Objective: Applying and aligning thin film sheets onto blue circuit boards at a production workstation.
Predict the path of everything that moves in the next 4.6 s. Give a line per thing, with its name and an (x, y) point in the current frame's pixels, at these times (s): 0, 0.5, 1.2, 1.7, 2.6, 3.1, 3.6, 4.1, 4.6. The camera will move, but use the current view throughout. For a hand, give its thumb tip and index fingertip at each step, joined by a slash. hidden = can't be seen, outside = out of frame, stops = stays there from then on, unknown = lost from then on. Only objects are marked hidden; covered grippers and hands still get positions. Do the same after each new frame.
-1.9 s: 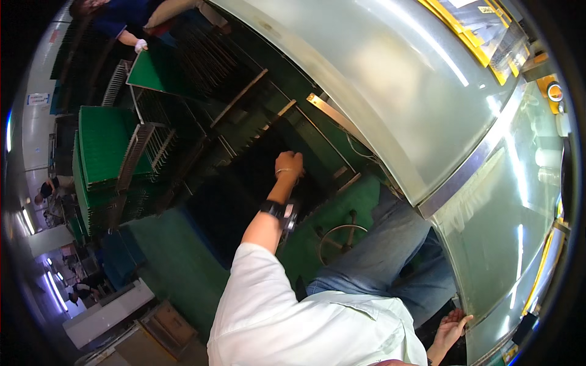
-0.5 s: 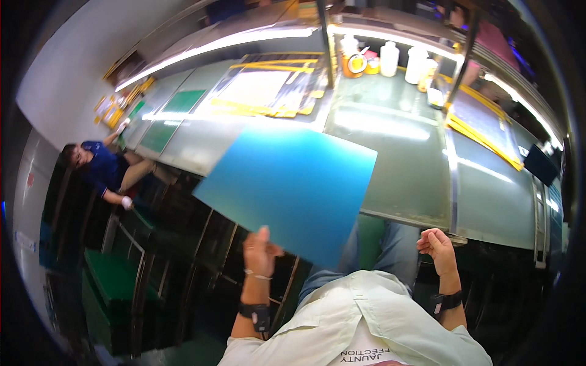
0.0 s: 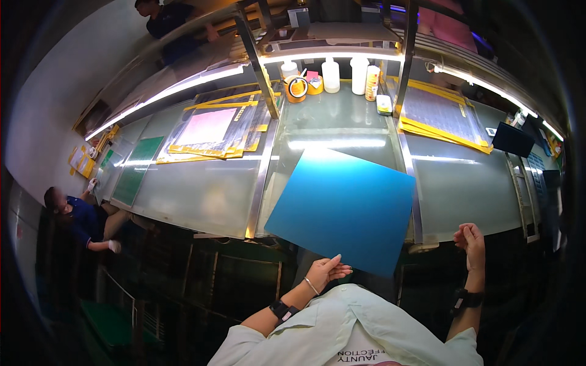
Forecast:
blue circuit board: (346, 209) (344, 210) (348, 199) (344, 201) (347, 202) (344, 200) (339, 199) (343, 201) (327, 201)
blue circuit board: hidden hidden (503, 193) (501, 199) (458, 212) (454, 214) (446, 214) (455, 213) (447, 213)
transparent film with black circuit pattern: hidden hidden (503, 193) (501, 199) (458, 212) (454, 214) (446, 214) (455, 213) (447, 213)
left hand: (337, 255)/(344, 264) (332, 257)/(341, 267) (288, 238)/(297, 254) (284, 241)/(288, 250) (288, 242)/(294, 252) (285, 237)/(287, 247) (301, 244)/(302, 252) (302, 245)/(302, 252) (283, 235)/(288, 238)
right hand: (467, 226)/(462, 228) (393, 270)/(388, 273) (497, 240)/(489, 247) (508, 230)/(506, 234) (467, 263)/(464, 257) (460, 266)/(457, 259) (456, 259)/(451, 256) (450, 263)/(453, 250) (456, 257)/(453, 250)

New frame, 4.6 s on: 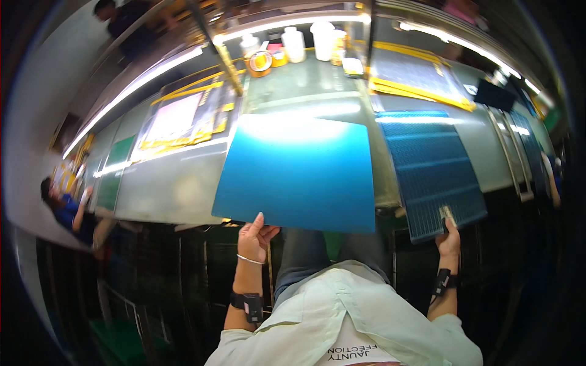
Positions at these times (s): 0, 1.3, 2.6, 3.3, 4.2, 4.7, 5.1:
blue circuit board: (300, 172) (194, 189) stops
blue circuit board: hidden hidden (155, 297) (310, 179) (320, 174) stops
blue circuit board: (433, 172) hidden hidden (444, 161) stops
transparent film with black circuit pattern: (433, 172) hidden hidden (443, 161) stops
left hand: (259, 215)/(265, 216) (268, 338)/(271, 339) (159, 343)/(170, 353) (297, 226)/(302, 236) (332, 224)/(340, 236) (375, 198)/(379, 184) (415, 200)/(417, 177)
right hand: (449, 218)/(445, 210) (411, 180)/(402, 178) (397, 185)/(390, 183) (456, 239)/(445, 235) (445, 219)/(440, 221) (444, 224)/(447, 230) (417, 228)/(425, 210)

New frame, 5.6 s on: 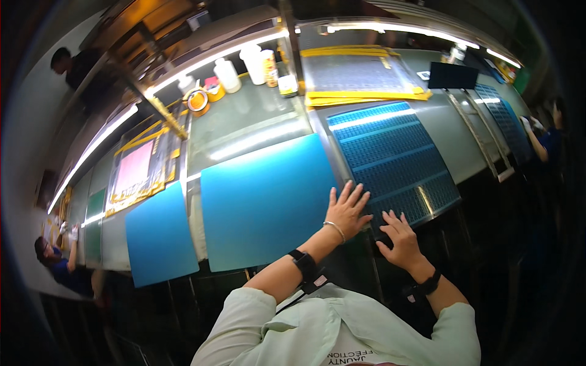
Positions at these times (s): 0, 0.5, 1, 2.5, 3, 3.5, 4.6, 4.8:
transparent film with black circuit pattern: (394, 162) (394, 162) (394, 162) (393, 161) (432, 120) (365, 150) (265, 200) (262, 200)
left hand: (369, 216)/(368, 192) (369, 216)/(367, 192) (371, 217)/(370, 190) (364, 214)/(363, 190) (387, 213)/(382, 178) (272, 148)/(304, 151) (200, 195)/(204, 194) (200, 196)/(204, 193)
right hand: (381, 243)/(384, 229) (382, 240)/(386, 229) (403, 216)/(401, 219) (391, 222)/(391, 222) (490, 133)/(483, 133) (454, 204)/(453, 197) (354, 236)/(358, 238) (353, 232)/(356, 235)

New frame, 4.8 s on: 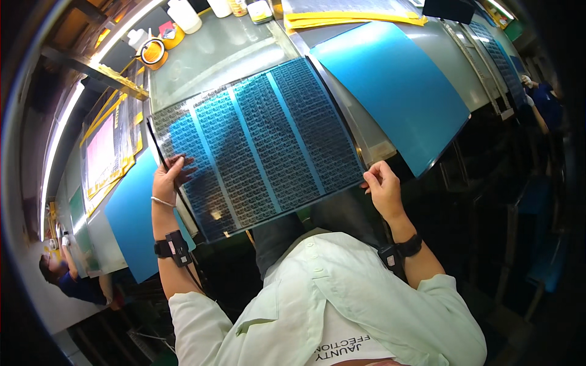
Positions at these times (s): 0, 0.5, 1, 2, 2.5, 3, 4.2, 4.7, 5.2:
blue circuit board: (261, 149) (261, 149) (261, 149) (261, 149) (261, 149) (256, 155) (276, 145) (264, 150) (264, 150)
blue circuit board: (400, 91) (400, 91) (400, 91) (400, 91) (400, 91) (400, 91) (403, 91) (411, 111) (408, 95)
left hand: (179, 158)/(183, 154) (189, 135)/(176, 126) (190, 132)/(182, 125) (196, 132)/(174, 129) (238, 237)/(209, 222) (213, 233)/(221, 237) (252, 180)/(233, 154) (351, 104)/(395, 109) (352, 116)/(385, 117)
right hand: (366, 172)/(370, 176) (376, 176)/(379, 178) (378, 178)/(382, 172) (333, 123)/(334, 93) (393, 173)/(382, 151) (377, 154)/(353, 146) (445, 135)/(441, 132) (455, 178)/(445, 153) (411, 180)/(408, 184)

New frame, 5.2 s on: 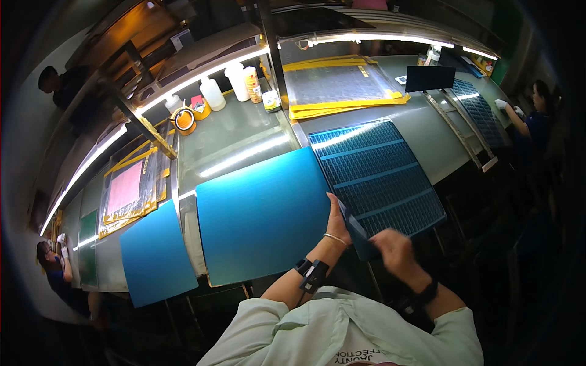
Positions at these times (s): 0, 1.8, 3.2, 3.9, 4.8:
transparent film with black circuit pattern: (377, 181) (261, 217) (272, 218) (272, 220) (276, 212)
left hand: (332, 190)/(360, 189) (201, 232)/(204, 227) (206, 195)/(200, 186) (215, 198)/(200, 189) (222, 286)/(213, 276)
right hand: (381, 238)/(379, 242) (347, 248)/(354, 239) (361, 223)/(360, 208) (309, 163)/(312, 145) (355, 237)/(355, 240)

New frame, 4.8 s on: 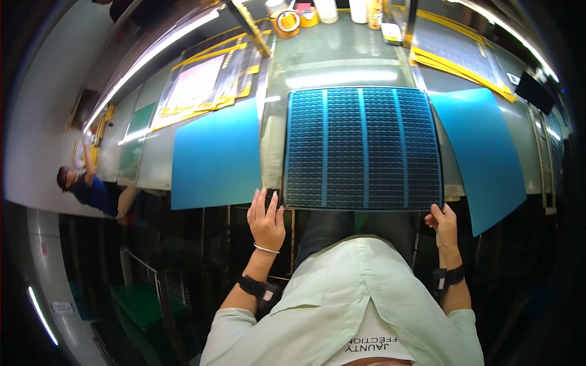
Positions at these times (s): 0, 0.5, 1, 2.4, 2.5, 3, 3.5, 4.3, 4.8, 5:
blue circuit board: (363, 146) (365, 156) (430, 86) hidden hidden hidden hidden hidden hidden hidden
blue circuit board: (483, 156) (483, 156) (483, 156) (471, 155) (470, 152) (403, 96) (151, 310) (242, 298) (243, 296) (239, 294)
transparent film with black circuit pattern: (363, 146) (366, 156) (423, 86) hidden hidden hidden hidden hidden hidden hidden
left hand: (284, 209)/(277, 195) (291, 213)/(291, 223) (255, 162)/(271, 168) (450, 205)/(443, 205) (444, 201)/(439, 202) (367, 166)/(371, 155) (168, 335)/(168, 332) (252, 313)/(254, 312) stops
right hand: (434, 205)/(432, 208) (440, 206)/(434, 197) (496, 217)/(498, 186) (514, 195)/(513, 200) (504, 196)/(500, 196) (448, 189)/(445, 173) (387, 159)/(380, 152) (368, 160)/(365, 155) (375, 159)/(373, 153) (382, 161)/(378, 157)

